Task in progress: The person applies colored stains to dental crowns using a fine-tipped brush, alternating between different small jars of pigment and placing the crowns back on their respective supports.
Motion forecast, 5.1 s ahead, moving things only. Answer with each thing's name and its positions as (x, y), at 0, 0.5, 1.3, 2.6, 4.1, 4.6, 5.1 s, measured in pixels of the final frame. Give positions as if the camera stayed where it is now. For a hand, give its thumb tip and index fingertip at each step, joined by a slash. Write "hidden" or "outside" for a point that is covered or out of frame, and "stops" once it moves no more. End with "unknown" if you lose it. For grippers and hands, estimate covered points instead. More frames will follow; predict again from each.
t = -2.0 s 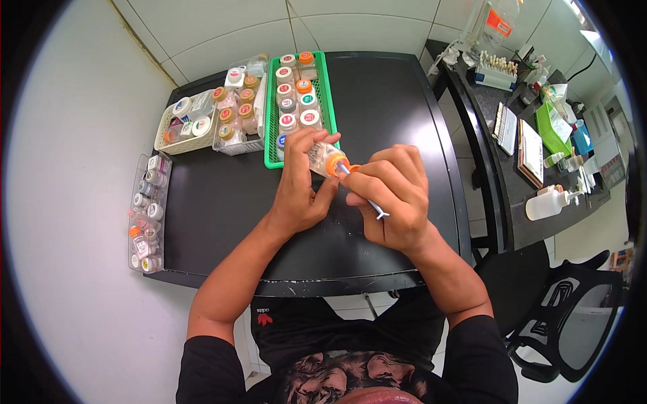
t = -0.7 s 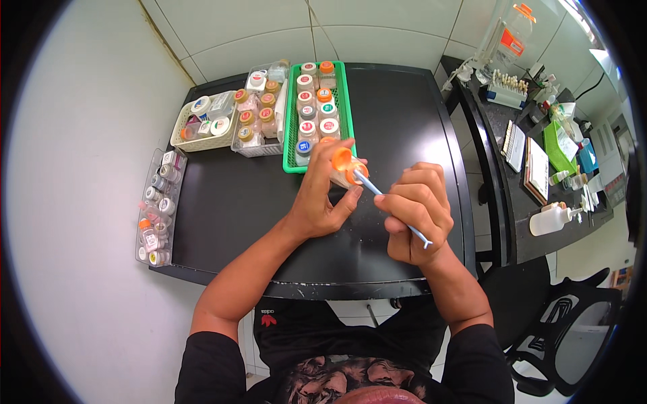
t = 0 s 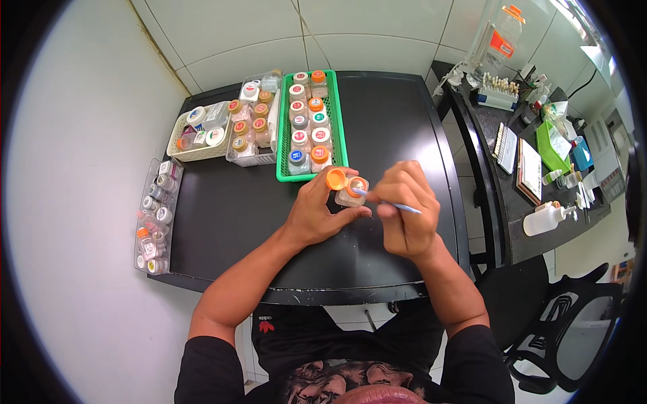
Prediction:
light blue plastic spatula tool: (388, 202) (383, 208) (377, 212) (387, 195) (404, 185) stops
left hand: (369, 213)/(355, 172) (364, 208)/(352, 172) (358, 198)/(346, 167) (361, 197)/(349, 155) (351, 189)/(355, 153) (360, 204)/(355, 153) (358, 194)/(348, 159)
right hand: (361, 207)/(373, 193) (357, 212)/(369, 199) (353, 217)/(365, 203) (377, 190)/(379, 188) (383, 179)/(384, 182) (385, 184)/(385, 185) (386, 177)/(386, 180)

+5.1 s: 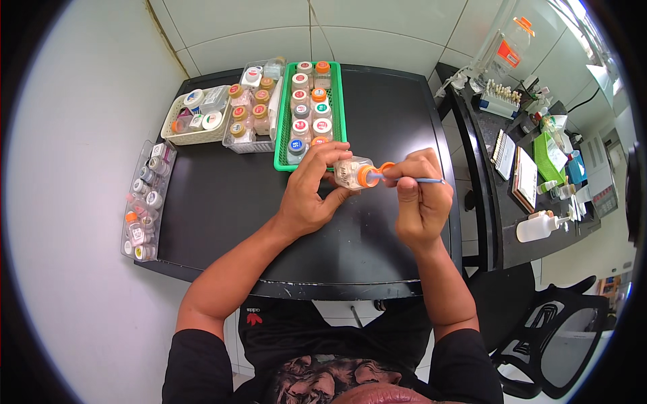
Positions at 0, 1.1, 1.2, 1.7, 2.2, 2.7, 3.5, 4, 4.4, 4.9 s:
clear powder bottle with orange flip cap: (355, 174) (354, 174) (352, 175) (335, 169) (329, 178) (346, 176) (336, 172) (336, 176) (340, 186) (334, 173)
light blue plastic spatula tool: (405, 179) (398, 185) (397, 186) (402, 182) (376, 197) (392, 200) (379, 204) (384, 208) (381, 222) (370, 204)
left hand: (356, 187)/(349, 151) (351, 188)/(339, 158) (352, 188)/(340, 159) (351, 180)/(337, 144) (347, 178)/(331, 151) (353, 188)/(349, 151) (348, 185)/(342, 146) (353, 187)/(344, 151) (353, 189)/(339, 155) (345, 179)/(337, 150)
right hand: (390, 171)/(388, 174) (377, 179)/(381, 178) (376, 181)/(380, 179) (394, 187)/(395, 172) (354, 200)/(359, 186) (362, 203)/(369, 191) (356, 208)/(366, 195) (359, 213)/(368, 193) (353, 219)/(360, 199) (349, 211)/(357, 193)

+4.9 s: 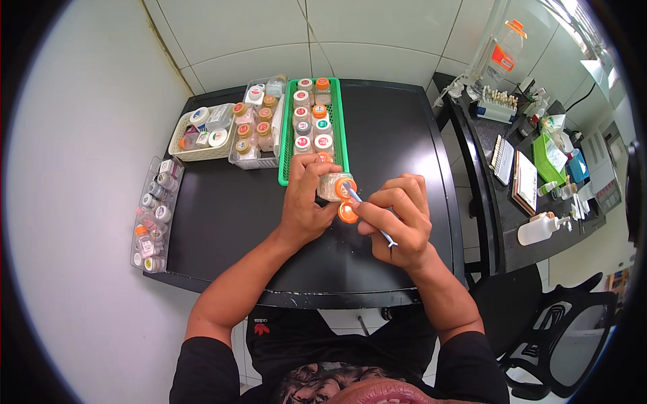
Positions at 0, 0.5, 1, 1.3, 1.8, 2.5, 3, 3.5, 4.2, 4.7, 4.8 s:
light blue plastic spatula tool: (370, 215) (377, 215) (370, 217) (377, 216) (371, 220) (370, 216) (383, 218) (370, 214) (380, 211) (374, 219) (385, 207)
left hand: (347, 192)/(338, 165) (352, 197)/(338, 169) (354, 197)/(335, 170) (353, 201)/(338, 168) (347, 195)/(340, 165) (350, 192)/(337, 166) (354, 201)/(349, 162) (349, 197)/(347, 163) (353, 199)/(347, 164) (356, 203)/(345, 162) (353, 197)/(346, 155)
right hand: (351, 222)/(358, 205) (354, 217)/(363, 204) (349, 223)/(358, 208) (353, 221)/(362, 204) (351, 222)/(358, 205) (353, 214)/(358, 202) (356, 222)/(363, 209) (355, 213)/(361, 204) (356, 211)/(364, 204) (352, 224)/(360, 210) (363, 207)/(370, 195)

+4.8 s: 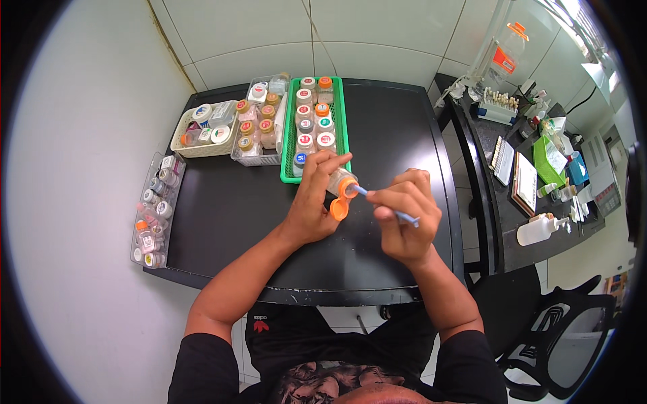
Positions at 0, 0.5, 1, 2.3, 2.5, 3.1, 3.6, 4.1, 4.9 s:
clear powder bottle with orange flip cap: (342, 183) (340, 177) (340, 175) (354, 183) (356, 184) (359, 187) (364, 186) (336, 78) (337, 96)
light blue plastic spatula tool: (386, 205) (399, 174) (400, 171) (391, 186) (392, 187) (389, 201) hidden hidden hidden
left hand: (354, 196)/(349, 153) (349, 188)/(340, 148) (349, 188)/(341, 148) (366, 200)/(353, 158) (368, 202)/(356, 159) (369, 204)/(355, 163) (371, 203)/(354, 154) (389, 214)/(383, 193) (397, 221)/(394, 201)
right hand: (365, 205)/(372, 194) (416, 166)/(394, 159) (421, 162)/(398, 155) (372, 177)/(377, 161) (371, 178)/(378, 157) (369, 188)/(371, 166) (368, 188)/(379, 167) (349, 76)/(351, 61) (332, 95)/(337, 80)

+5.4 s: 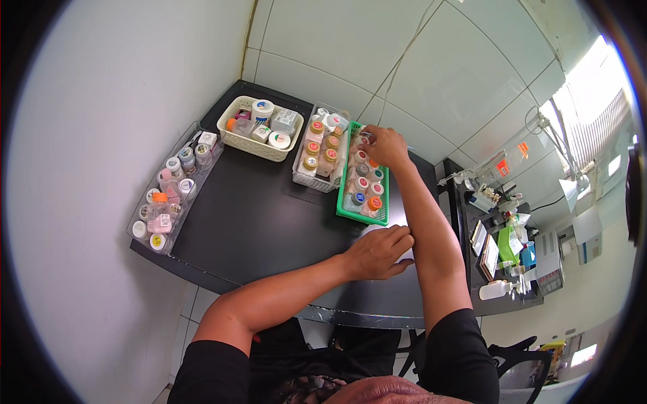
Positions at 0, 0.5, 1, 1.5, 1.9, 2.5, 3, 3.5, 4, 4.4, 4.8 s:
light blue plastic spatula tool: hidden hidden (414, 238) (413, 241) (425, 249) (421, 229) (397, 235) (439, 225) (441, 262) (426, 253) (401, 246)
clear bottle of pink powder: (361, 142) (401, 187) (402, 228) (402, 231) (401, 228) (396, 216) (399, 223) (391, 230) stops
white screw cap with red label: (371, 139) (416, 188) (413, 228) (418, 233) (423, 232) (418, 223) (395, 229) (401, 229) stops
left hand: (408, 260)/(411, 242) (397, 226)/(397, 207) (388, 236)/(398, 212) (391, 240)/(399, 214) (388, 235)/(397, 209) (382, 226)/(389, 202) (389, 235)/(384, 207) (392, 241)/(382, 211) (384, 235)/(380, 203) (384, 238)/(382, 206) (383, 241)/(378, 210)
right hand: (362, 145)/(365, 131) (408, 189)/(416, 179) (395, 230)/(409, 220) (396, 233)/(405, 219) (409, 236)/(414, 218) (403, 225)/(414, 218) (384, 236)/(391, 214) (434, 221)/(435, 212) (438, 264)/(440, 255) (416, 248)/(424, 246) (393, 240)/(404, 235)

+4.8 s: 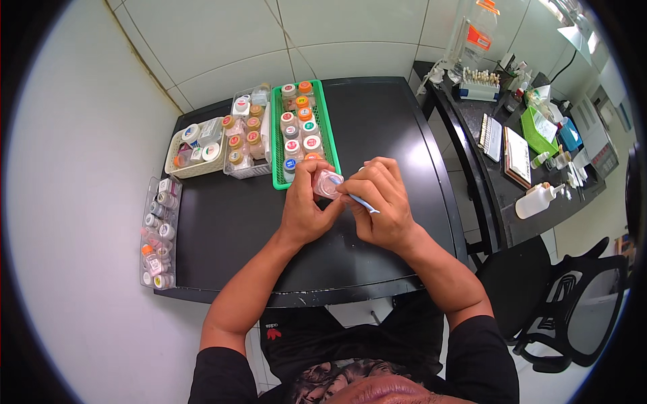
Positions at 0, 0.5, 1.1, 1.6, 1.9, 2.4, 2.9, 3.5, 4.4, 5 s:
left hand: (351, 195)/(325, 164) (350, 194)/(325, 164) (344, 189)/(322, 164) (337, 186)/(327, 154) (335, 187)/(327, 152) (338, 187)/(325, 155) (345, 189)/(318, 165) stops
right hand: (345, 193)/(346, 185) (335, 201)/(345, 188) (340, 200)/(348, 192) (342, 200)/(348, 189) (341, 197)/(347, 187) (342, 199)/(351, 190) (343, 199)/(353, 192) (345, 199)/(353, 189) (340, 208)/(345, 196) (339, 209)/(347, 197)

